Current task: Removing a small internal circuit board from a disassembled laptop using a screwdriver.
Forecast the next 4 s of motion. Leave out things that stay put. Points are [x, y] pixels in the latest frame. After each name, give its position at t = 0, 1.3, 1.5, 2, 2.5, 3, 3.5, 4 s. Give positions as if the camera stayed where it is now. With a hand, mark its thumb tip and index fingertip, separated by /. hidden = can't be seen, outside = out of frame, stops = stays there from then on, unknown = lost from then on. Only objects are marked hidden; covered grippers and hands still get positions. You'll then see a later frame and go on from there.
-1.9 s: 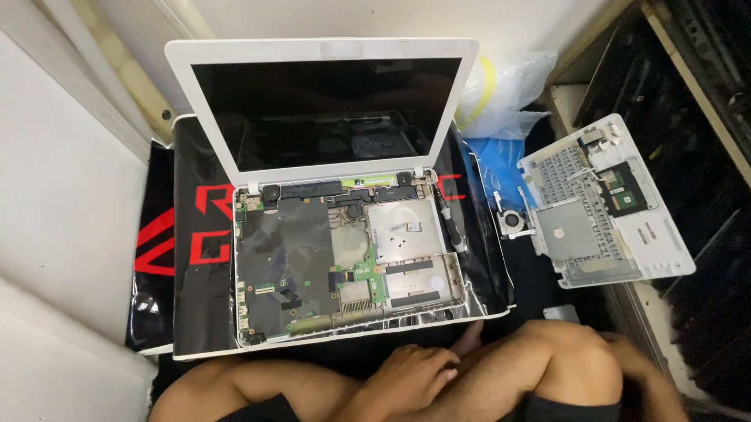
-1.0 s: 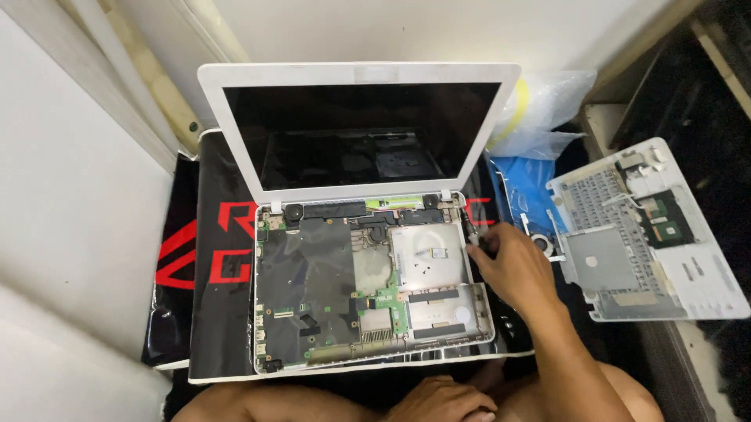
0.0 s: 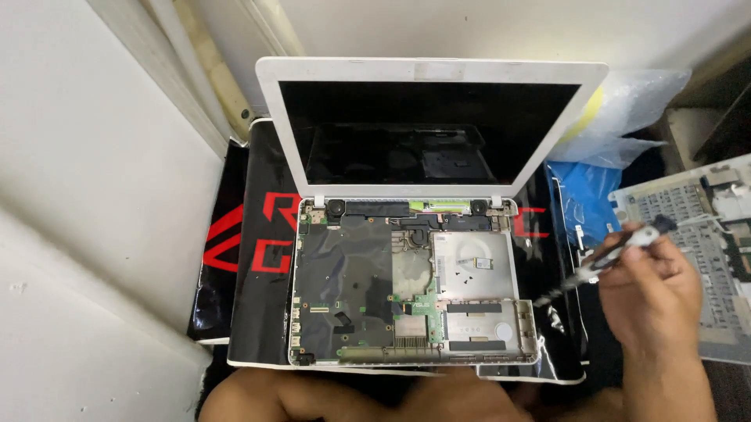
black and silver screwdriver: [604, 259] [611, 259] [614, 260] [514, 232] [476, 227] [474, 230] [470, 231] [463, 238]
right hand: [622, 254]/[623, 226] [622, 234]/[609, 213] [626, 234]/[611, 217] [518, 243]/[554, 203] [467, 242]/[490, 201] [464, 242]/[486, 202] [461, 244]/[481, 212] [455, 249]/[481, 211]

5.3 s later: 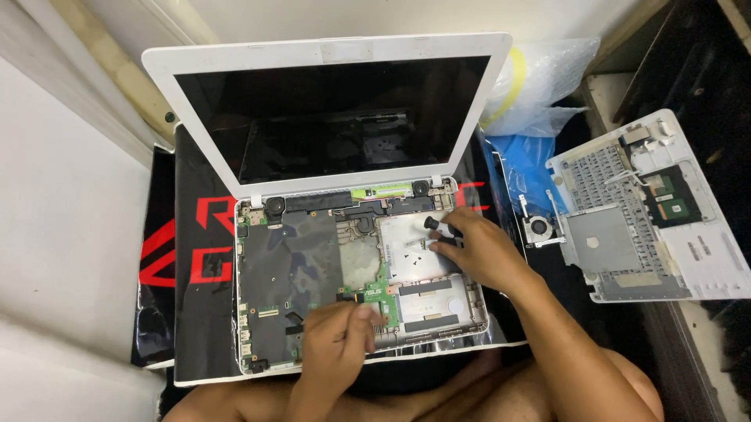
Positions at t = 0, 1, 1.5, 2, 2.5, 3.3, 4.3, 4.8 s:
black and silver screwdriver: [448, 231] [496, 305] [469, 313] [463, 311] [464, 307] [465, 306] stops
small green circuit board: [428, 244] [414, 319] [420, 322] [415, 320] [417, 320] [419, 321] stops
left hand: [366, 308]/[375, 333] [406, 327]/[404, 322] [412, 327]/[415, 318] [408, 326]/[411, 314] [410, 326]/[413, 313] [414, 329]/[415, 314] stops
right hand: [435, 249]/[443, 223] [463, 303]/[458, 317] [439, 335]/[430, 307] [432, 335]/[425, 316] [431, 331]/[425, 310] [435, 330]/[428, 305] [440, 327]/[431, 300] [441, 327]/[431, 300]

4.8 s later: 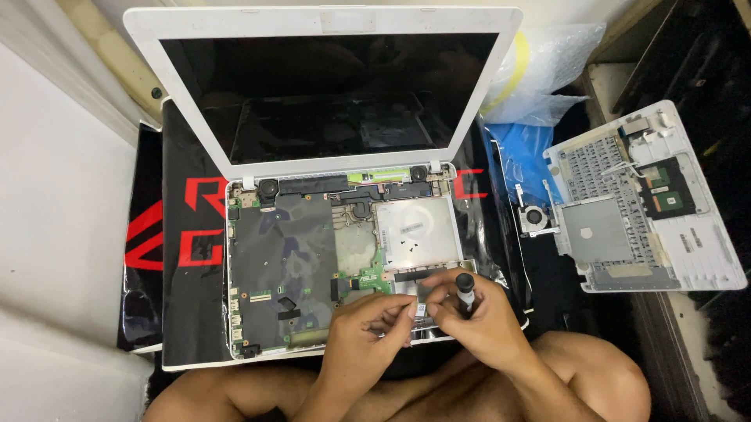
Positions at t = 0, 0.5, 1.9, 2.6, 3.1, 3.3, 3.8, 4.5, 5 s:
black and silver screwdriver: [466, 294] [465, 296] [466, 297] [466, 298] [474, 300] [481, 307] [490, 319] [484, 316] [481, 313]
small green circuit board: [420, 308] [420, 308] [420, 308] [419, 307] [424, 316] [428, 324] [431, 334] stops
left hand: [413, 318]/[415, 305] [411, 316]/[414, 305] [411, 315]/[414, 304] [411, 316]/[413, 303] [414, 322]/[416, 310] [414, 331]/[417, 316] [420, 357]/[431, 341] [423, 351]/[423, 324] [430, 346]/[426, 324]
right hand: [436, 314]/[426, 287] [436, 317]/[426, 287] [434, 318]/[425, 287] [433, 318]/[424, 289] [442, 321]/[433, 295] [448, 324]/[436, 309] [450, 344]/[446, 335] [449, 340]/[443, 337] [448, 335]/[444, 333]

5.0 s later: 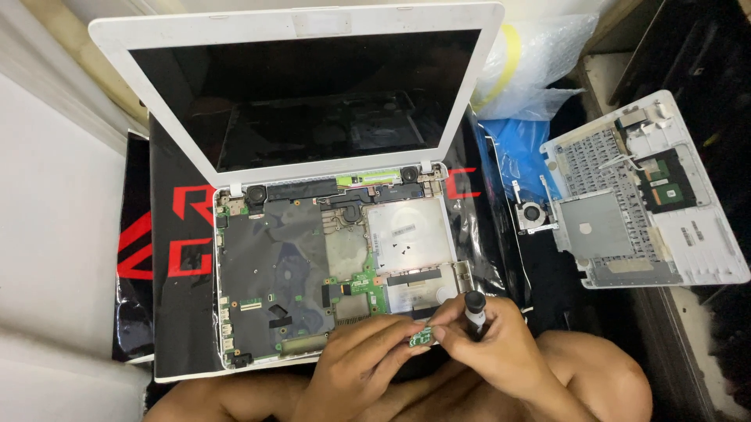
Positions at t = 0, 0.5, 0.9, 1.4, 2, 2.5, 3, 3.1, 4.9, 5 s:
black and silver screwdriver: [475, 315] [473, 312] [474, 310] [472, 307] [473, 308] [475, 309] [475, 308] [474, 307] [575, 202] [553, 217]
right hand: [442, 338]/[437, 336] [441, 335]/[437, 332] [443, 332]/[439, 330] [444, 331]/[438, 330] [444, 331]/[440, 330] [444, 335]/[439, 328] [442, 334]/[438, 327] [441, 334]/[438, 327] [553, 216]/[557, 211] [542, 235]/[544, 231]

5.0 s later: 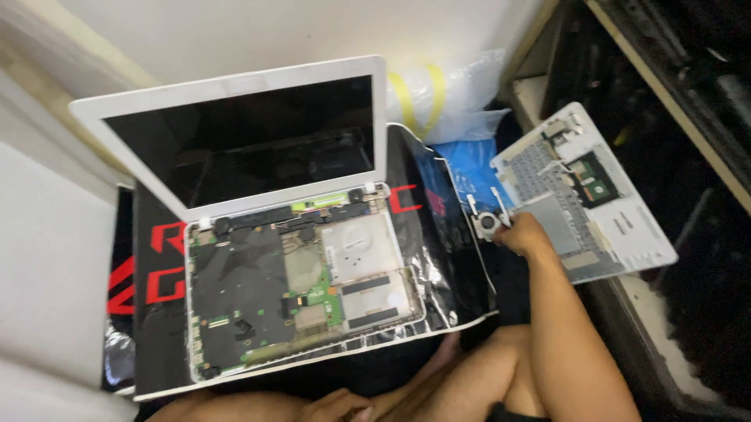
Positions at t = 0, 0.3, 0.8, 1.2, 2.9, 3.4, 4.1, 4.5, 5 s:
black and silver screwdriver: [507, 218] [501, 212] [489, 202] [478, 193] [378, 249] [387, 241] stops
left hand: [366, 412]/[367, 412] [355, 399]/[352, 409] [397, 393]/[379, 399] [411, 377]/[419, 375] [324, 417]/[329, 402] [269, 279]/[253, 287] [278, 273]/[259, 282] [277, 277]/[260, 288] [279, 277]/[264, 283]
right hand: [499, 236]/[502, 232] [498, 247]/[508, 240] [496, 241]/[510, 231] [471, 213]/[474, 204] [397, 279]/[378, 260] [385, 258]/[387, 251] stops

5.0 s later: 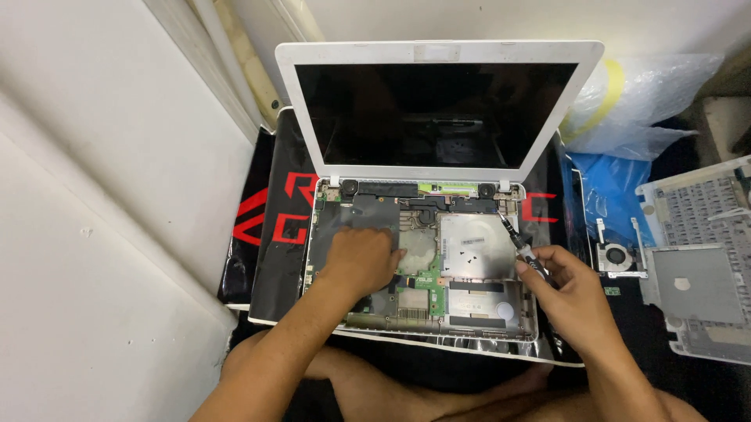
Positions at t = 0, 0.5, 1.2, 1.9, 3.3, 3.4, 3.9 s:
left hand: [395, 252]/[378, 253] [394, 312]/[366, 299] [379, 293]/[375, 291] [383, 289]/[375, 294] [387, 284]/[384, 288] [387, 285]/[383, 288] [414, 286]/[390, 284]

